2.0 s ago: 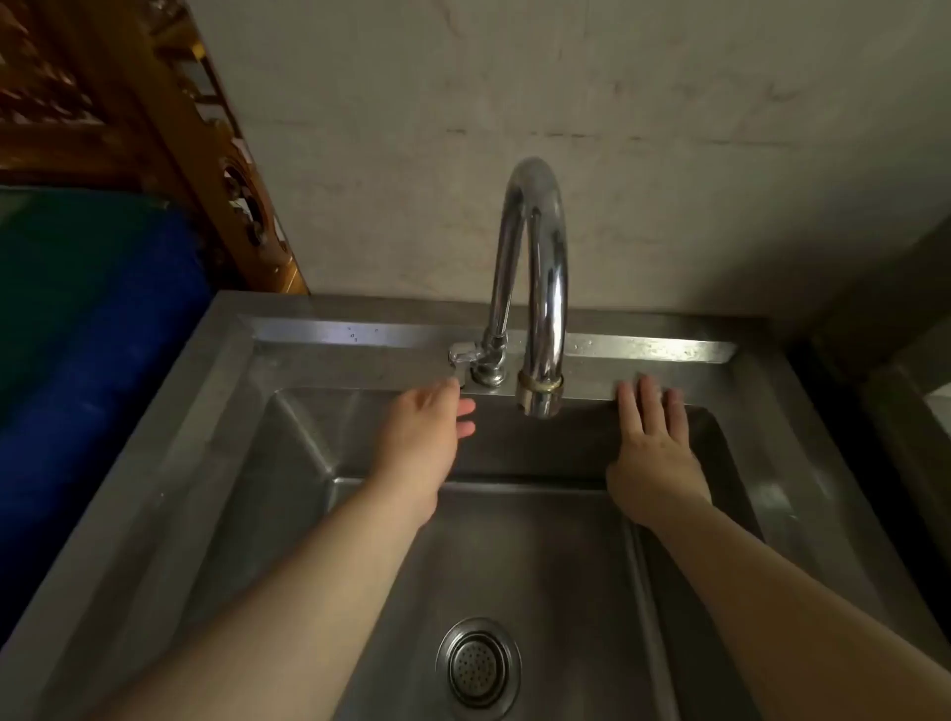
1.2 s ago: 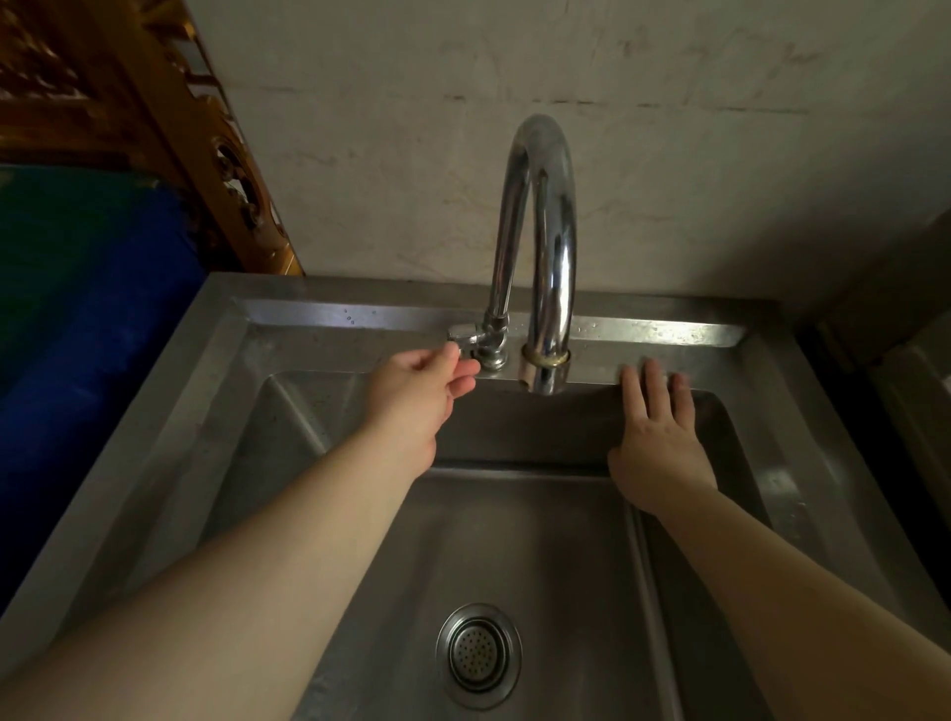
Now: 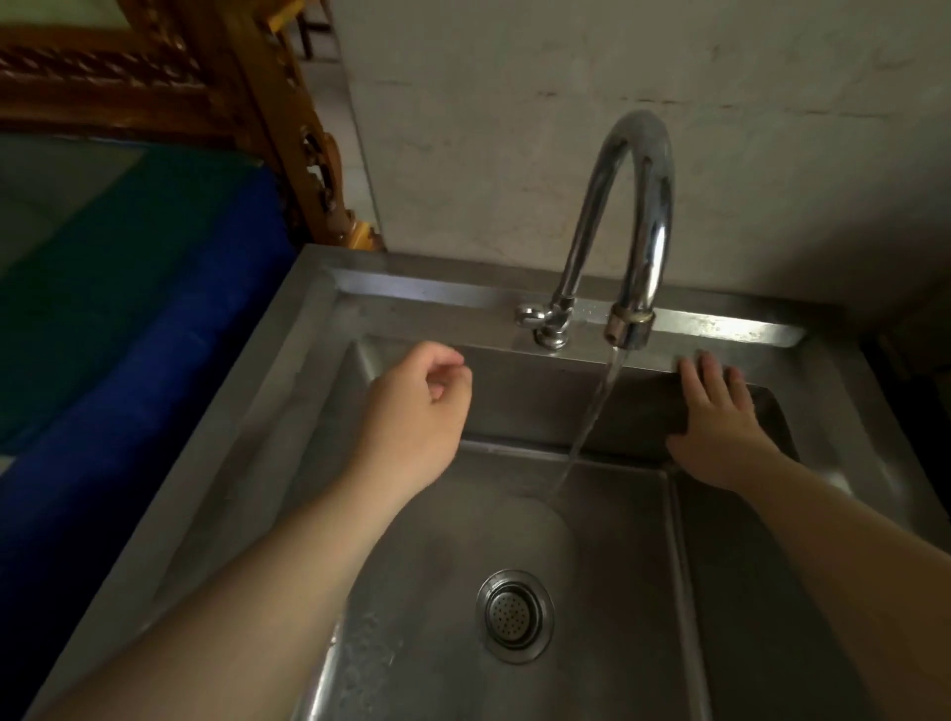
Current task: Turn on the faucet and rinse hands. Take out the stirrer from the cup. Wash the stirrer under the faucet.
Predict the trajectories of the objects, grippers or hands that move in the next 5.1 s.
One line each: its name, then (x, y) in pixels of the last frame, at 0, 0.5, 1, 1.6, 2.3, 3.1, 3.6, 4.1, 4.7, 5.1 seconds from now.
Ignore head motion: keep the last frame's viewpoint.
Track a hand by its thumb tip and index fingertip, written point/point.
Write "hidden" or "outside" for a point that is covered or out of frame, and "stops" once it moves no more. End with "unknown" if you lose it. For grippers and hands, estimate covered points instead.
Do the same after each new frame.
twisted metal stirrer with fork end: hidden hidden outside outside outside outside (565, 585) (709, 502) (610, 466) (610, 498)
left hand: (463, 369)/(469, 367) outside unknown
right hand: (671, 443)/(686, 356) outside outside outside outside outside (716, 570)/(709, 597) (807, 544)/(808, 542) (606, 493)/(600, 495) (607, 372)/(558, 410)

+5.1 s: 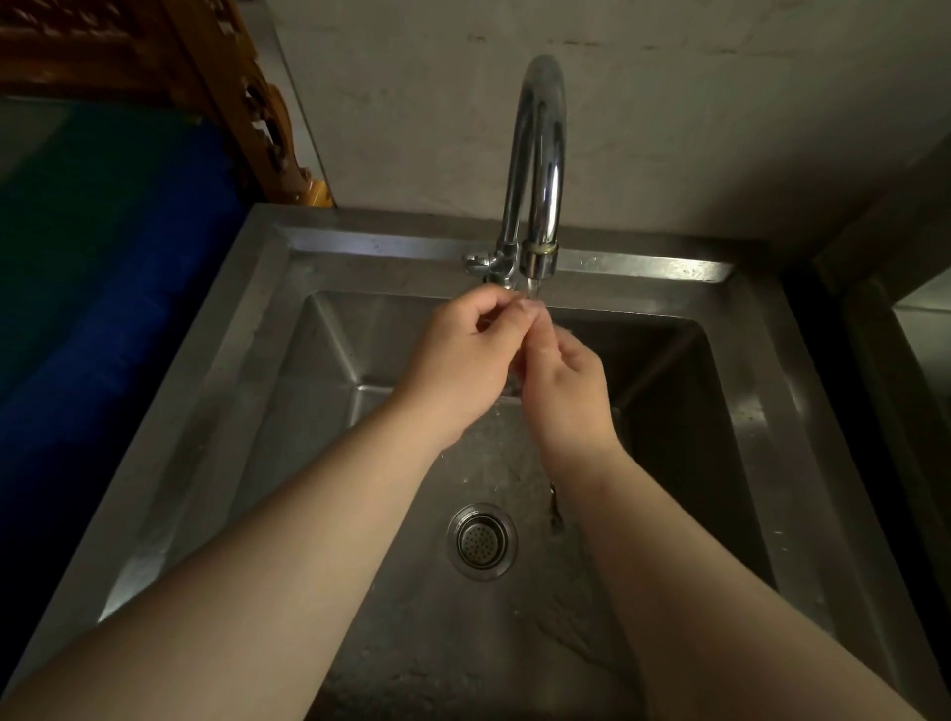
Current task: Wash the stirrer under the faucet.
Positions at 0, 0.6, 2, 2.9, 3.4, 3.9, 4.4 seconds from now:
twisted metal stirrer with fork end: (538, 416) (544, 408) (479, 376) (513, 398) (525, 440) (542, 495) (542, 538)
left hand: (530, 295)/(545, 302) (510, 320)/(516, 328) (412, 396)/(420, 388) (453, 418)/(470, 425) (501, 357)/(512, 369) (534, 383)/(528, 375) (388, 413)/(348, 357)
right hand: (530, 305)/(490, 343) (509, 337)/(496, 378) (520, 347)/(539, 325) (571, 356)/(568, 343) (539, 538)/(539, 519) (546, 579)/(543, 596) (554, 596)/(545, 598)

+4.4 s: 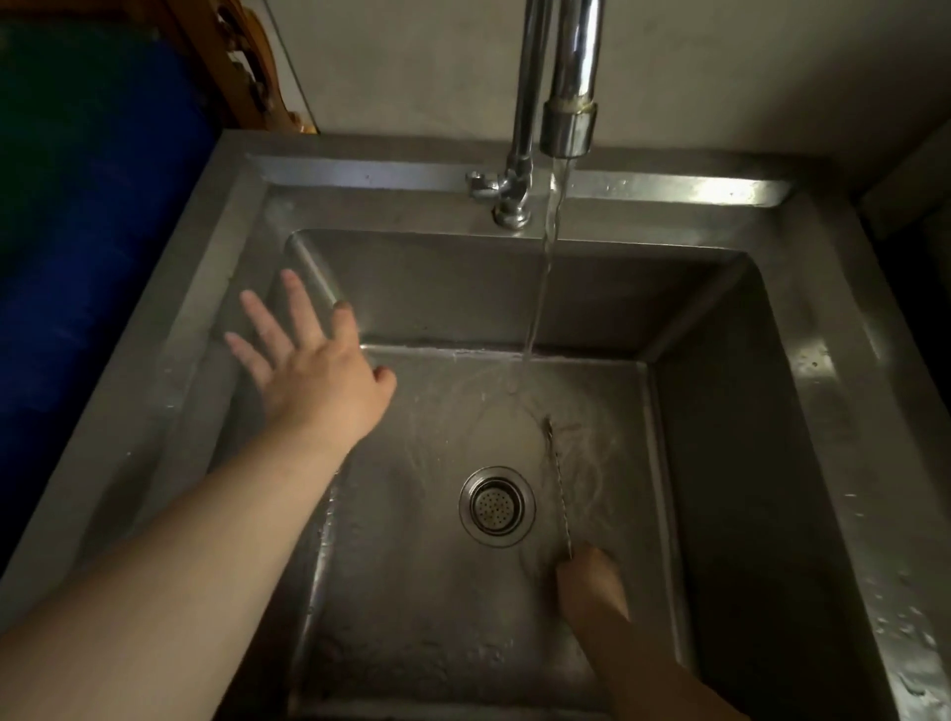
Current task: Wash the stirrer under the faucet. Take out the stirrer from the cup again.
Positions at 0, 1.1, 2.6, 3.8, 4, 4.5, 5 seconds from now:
twisted metal stirrer with fork end: (562, 502) (556, 492) hidden hidden hidden (607, 513) (607, 513)
twisted metal stirrer with fork end: hidden hidden outside outside (283, 475) (682, 410) (567, 392)
left hand: (387, 367)/(338, 304) (343, 356)/(309, 318) outside outside (16, 587)/(0, 475) (509, 331)/(520, 308) (544, 241)/(564, 241)
right hand: (576, 563)/(567, 565) (538, 555)/(539, 561) outside outside (388, 423)/(333, 457) (730, 423)/(727, 423) (574, 409)/(574, 451)

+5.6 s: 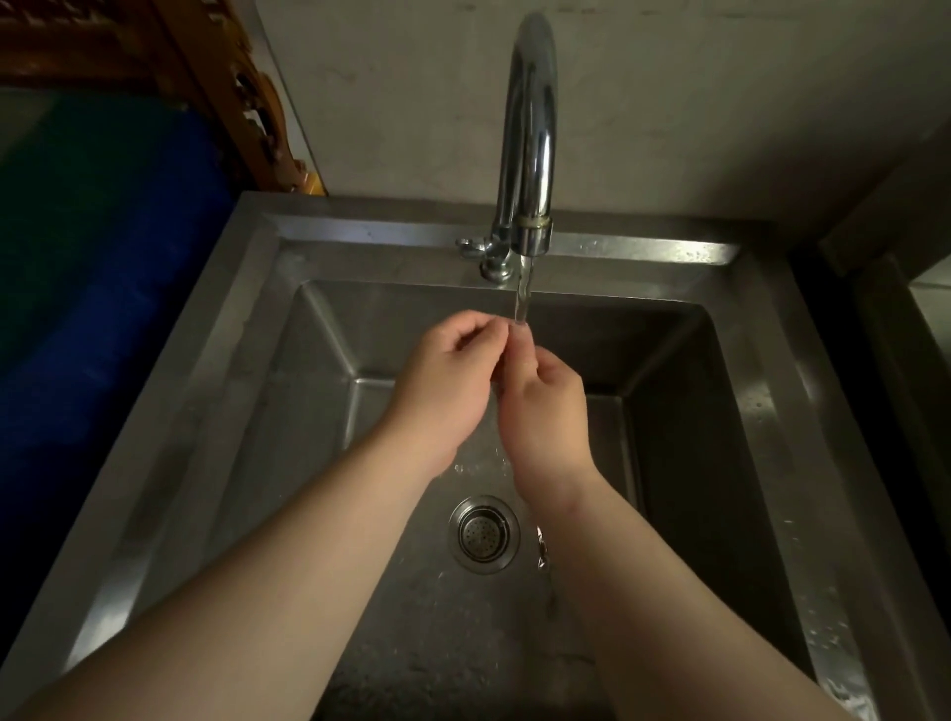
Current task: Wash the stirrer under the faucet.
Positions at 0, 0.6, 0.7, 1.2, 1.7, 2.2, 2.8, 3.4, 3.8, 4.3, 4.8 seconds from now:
twisted metal stirrer with fork end: (522, 443) (531, 453) (532, 446) (514, 388) (475, 376) (495, 401) (519, 425) (508, 481) (522, 516) stops
left hand: (506, 323)/(528, 331) (514, 328)/(533, 330) (503, 317)/(522, 325) (456, 331)/(470, 340) (393, 368)/(413, 367) (505, 434)/(508, 432) (418, 355)/(429, 354) (464, 321)/(447, 297) (423, 342)/(411, 260) (447, 321)/(419, 255) (456, 303)/(452, 210)
right hand: (517, 323)/(475, 367) (516, 347)/(488, 372) (510, 358)/(496, 393) (491, 367)/(482, 376) (521, 356)/(531, 366) (483, 289)/(485, 321) (606, 480)/(602, 460) (513, 550)/(511, 556) (528, 570)/(520, 560) (529, 566)/(530, 550) (528, 574)/(525, 562)

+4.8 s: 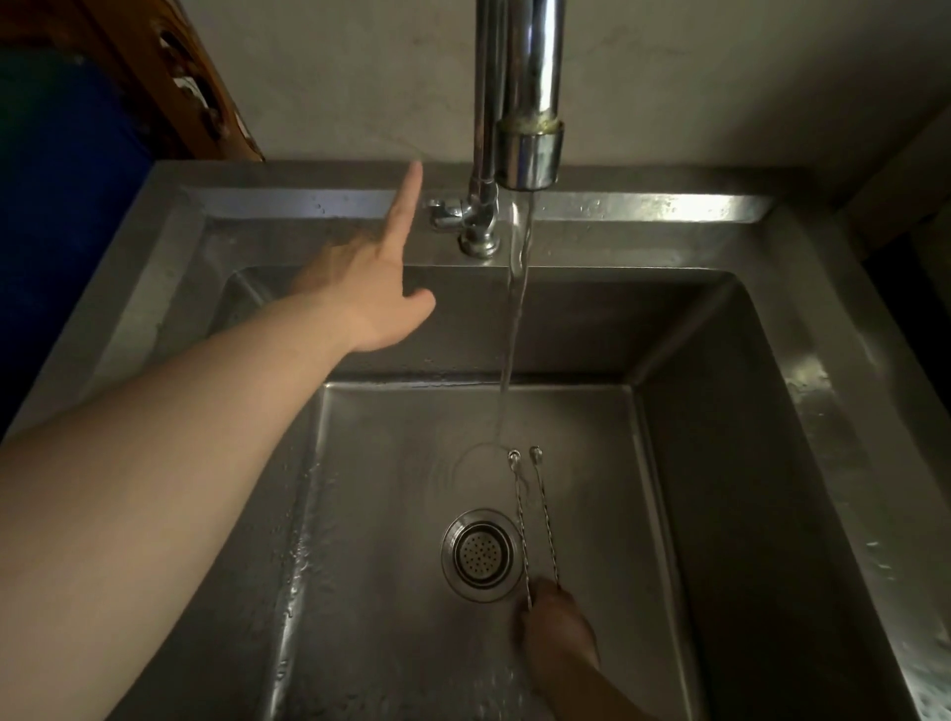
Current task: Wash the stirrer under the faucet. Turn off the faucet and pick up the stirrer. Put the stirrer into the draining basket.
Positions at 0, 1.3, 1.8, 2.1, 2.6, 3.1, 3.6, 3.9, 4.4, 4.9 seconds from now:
twisted metal stirrer with fork end: (548, 529) (548, 529) (546, 527) (547, 533) (545, 535) (573, 513) outside hidden outside outside
twisted metal stirrer with fork end: (522, 535) (523, 539) (523, 539) (523, 547) (519, 545) (526, 491) outside hidden outside outside
left hand: (429, 286)/(414, 163) (436, 326)/(428, 202) (472, 500)/(463, 491) (519, 576)/(512, 581) (519, 580)/(512, 591) (533, 542)/(529, 541) outside unknown
right hand: (537, 602)/(533, 585) (521, 606)/(530, 602) (549, 570)/(549, 581) (555, 561)/(564, 559) (561, 576)/(561, 572) (576, 570)/(580, 571) unknown

